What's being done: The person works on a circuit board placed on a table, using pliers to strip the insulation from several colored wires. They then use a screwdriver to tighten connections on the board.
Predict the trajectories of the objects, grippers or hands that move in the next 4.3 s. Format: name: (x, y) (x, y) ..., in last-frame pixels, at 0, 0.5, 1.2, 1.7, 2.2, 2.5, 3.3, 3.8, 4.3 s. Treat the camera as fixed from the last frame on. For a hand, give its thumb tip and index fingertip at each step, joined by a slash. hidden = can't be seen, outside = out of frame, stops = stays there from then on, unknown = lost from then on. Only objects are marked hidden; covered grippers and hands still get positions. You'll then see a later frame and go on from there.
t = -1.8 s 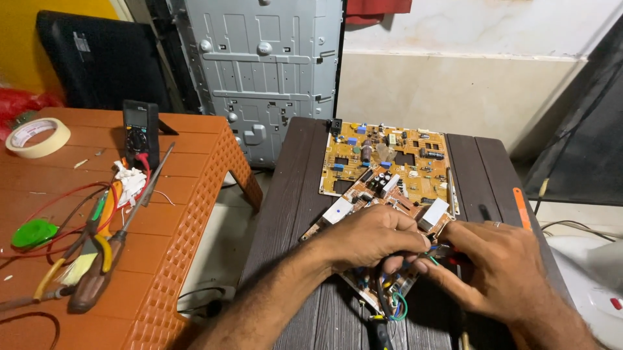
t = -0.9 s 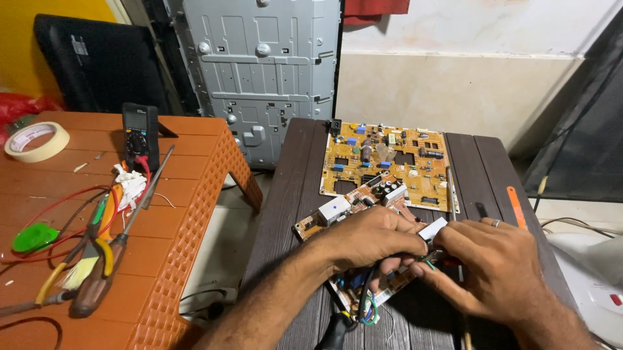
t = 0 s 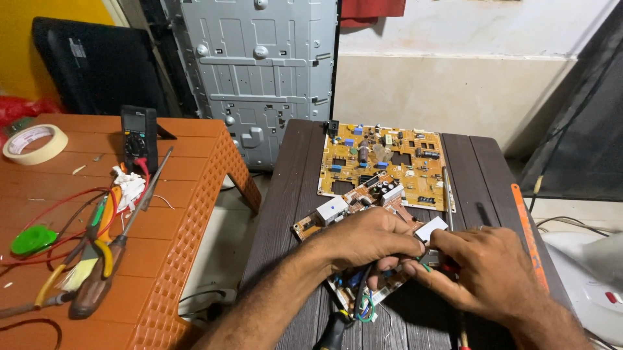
red utility knife: (448, 265) (450, 266) (462, 249) (518, 239) (545, 264) (519, 275) outside stops
black cable with colored wires: (374, 267) (376, 266) (389, 251) (405, 244) (431, 262) (456, 302) (468, 334) outside outside
brown circuit board with silver heatsinks: (359, 228) (360, 229) (362, 230) (385, 238) (371, 235) (382, 247) (385, 258) stops
left hand: (422, 254)/(410, 264) (426, 248)/(411, 262) (427, 227)/(415, 245) (432, 224)/(422, 241) (450, 261)/(434, 270) (473, 319)/(457, 321) (470, 348)/(463, 339) outside outside
right hand: (410, 269)/(449, 267) (409, 268)/(453, 267) (418, 251)/(457, 248) (535, 205)/(481, 223) (515, 197)/(514, 199) (487, 263)/(510, 216) (521, 346)/(485, 320) outside outside

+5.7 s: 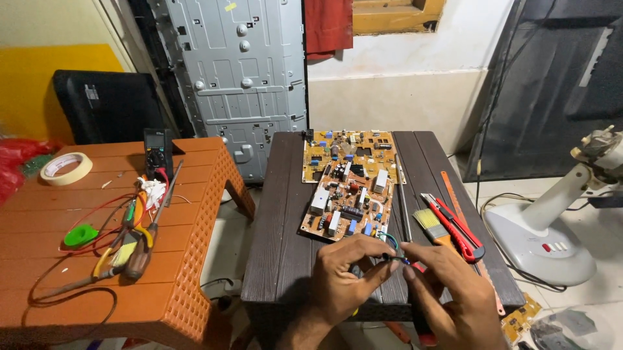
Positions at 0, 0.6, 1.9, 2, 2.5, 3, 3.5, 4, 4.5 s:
black cable with colored wires: (387, 258) (386, 260) (384, 261) (386, 260) (391, 263) (396, 260) (391, 255) (389, 248) (390, 238)
left hand: (398, 264)/(394, 257) (395, 265)/(392, 258) (394, 268)/(389, 261) (394, 266)/(389, 261) (394, 265)/(398, 259) (398, 265)/(402, 260) (397, 258)/(397, 252) (392, 255)/(391, 249) (391, 246)/(385, 242)
right hand: (406, 274)/(402, 248) (394, 275)/(390, 252) (400, 273)/(392, 262) (403, 272)/(393, 260) (409, 269)/(393, 265) (410, 259)/(400, 264) (401, 267)/(401, 257) (407, 266)/(401, 252) (404, 255)/(398, 259)

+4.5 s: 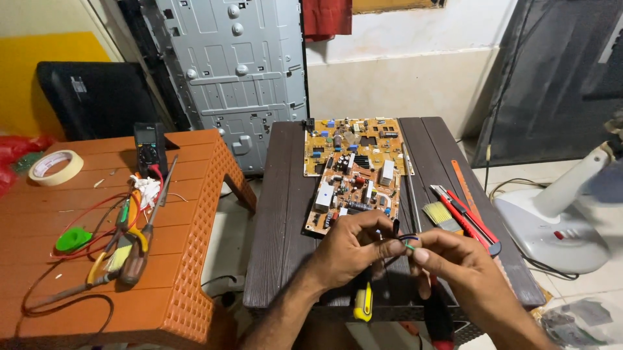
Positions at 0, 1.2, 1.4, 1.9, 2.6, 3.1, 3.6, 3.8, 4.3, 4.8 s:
red utility knife: (466, 219) (466, 219) (466, 219) (466, 219) (465, 209) (518, 228) (441, 252) (436, 247) (431, 253) (428, 263)
black cable with colored wires: (400, 238) (405, 261) (405, 261) (398, 255) (401, 244) (395, 235) (396, 234) (396, 235) (395, 239) (396, 243)
left hand: (402, 248)/(395, 243) (409, 272)/(405, 264) (408, 273)/(407, 265) (404, 266)/(401, 262) (399, 250)/(403, 254) (392, 237)/(392, 252) (393, 236)/(389, 252) (392, 236)/(386, 253) (392, 239)/(385, 253) (394, 242)/(383, 257)
right hand: (415, 256)/(409, 259) (425, 256)/(419, 271) (423, 258)/(416, 269) (417, 263)/(409, 266) (450, 212)/(466, 214) (512, 222)/(508, 207) (417, 271)/(432, 249) (407, 263)/(437, 251) (403, 264)/(435, 254) (398, 270)/(429, 264)

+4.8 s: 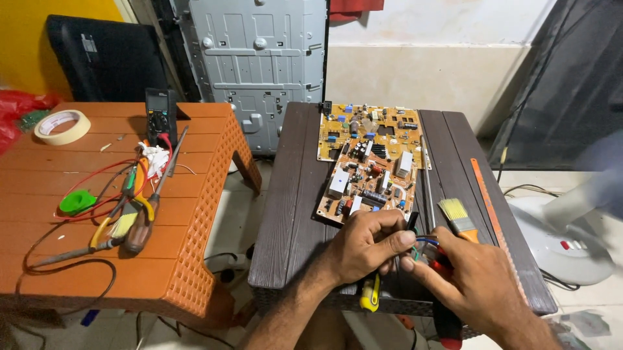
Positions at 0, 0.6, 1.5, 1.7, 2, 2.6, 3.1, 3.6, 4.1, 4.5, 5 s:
red utility knife: (440, 262) (442, 260) (430, 237) (425, 236) (418, 233) (416, 237) (422, 230) (425, 229) (420, 236) (418, 240) (418, 243)
black cable with colored wires: (416, 239) (415, 237) (410, 218) (409, 214) (403, 210) (397, 202) (399, 206) (399, 208) (400, 210) (403, 210) (393, 198)
left hand: (415, 238)/(399, 252) (414, 235)/(399, 251) (408, 217)/(395, 228) (407, 216)/(395, 227) (402, 209)/(391, 223) (394, 202)/(389, 215) (397, 204)/(393, 220) (398, 206)/(396, 222) (398, 208)/(397, 219) (400, 211)/(402, 222) (389, 200)/(393, 207)
right hand: (409, 267)/(442, 263) (407, 265)/(449, 261) (397, 238)/(434, 242) (395, 236)/(430, 242) (389, 228)/(422, 240) (382, 232)/(414, 237) (388, 228)/(415, 229) (396, 227)/(417, 226) (390, 231)/(409, 233) (384, 236)/(410, 242) (380, 241)/(418, 244)

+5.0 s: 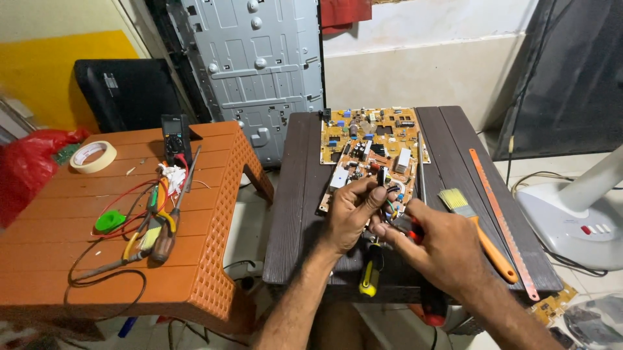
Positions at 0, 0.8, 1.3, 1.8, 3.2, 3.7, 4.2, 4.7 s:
black cable with colored wires: (387, 192) (395, 200) (398, 202) (396, 200) (400, 207) (401, 211) (401, 210) (398, 206)
left hand: (384, 194)/(390, 201) (392, 197)/(393, 214) (395, 199)/(393, 218) (394, 196)/(389, 218) (395, 199)/(388, 223) (397, 204)/(388, 227) (396, 202)/(388, 225) (394, 199)/(385, 222)
right hand: (380, 234)/(417, 234) (387, 224)/(415, 225) (381, 225)/(409, 230) (388, 226)/(414, 222) (389, 233)/(419, 221) (390, 233)/(420, 227) (387, 240)/(417, 238) (389, 234)/(418, 222)

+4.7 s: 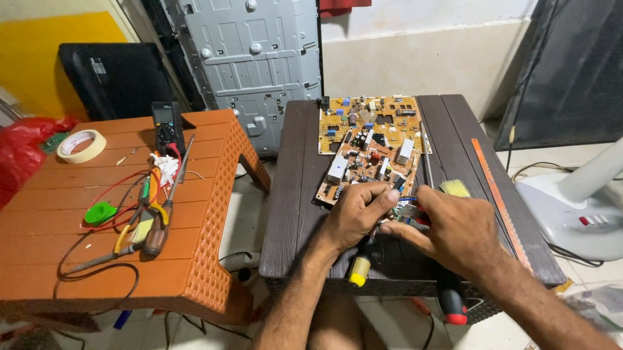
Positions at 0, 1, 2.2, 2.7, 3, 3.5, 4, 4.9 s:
left hand: (396, 190)/(386, 213) (397, 192)/(386, 218) (397, 188)/(389, 214) (396, 187)/(394, 209) (397, 191)/(394, 208) (401, 200)/(403, 208) (400, 202)/(402, 208) (397, 197)/(399, 203)
right hand: (390, 226)/(420, 213) (392, 221)/(420, 220) (392, 224)/(416, 224) (391, 219)/(418, 209) (398, 215)/(417, 206) (399, 217)/(416, 210) (389, 220)/(409, 222) (391, 230)/(409, 228)

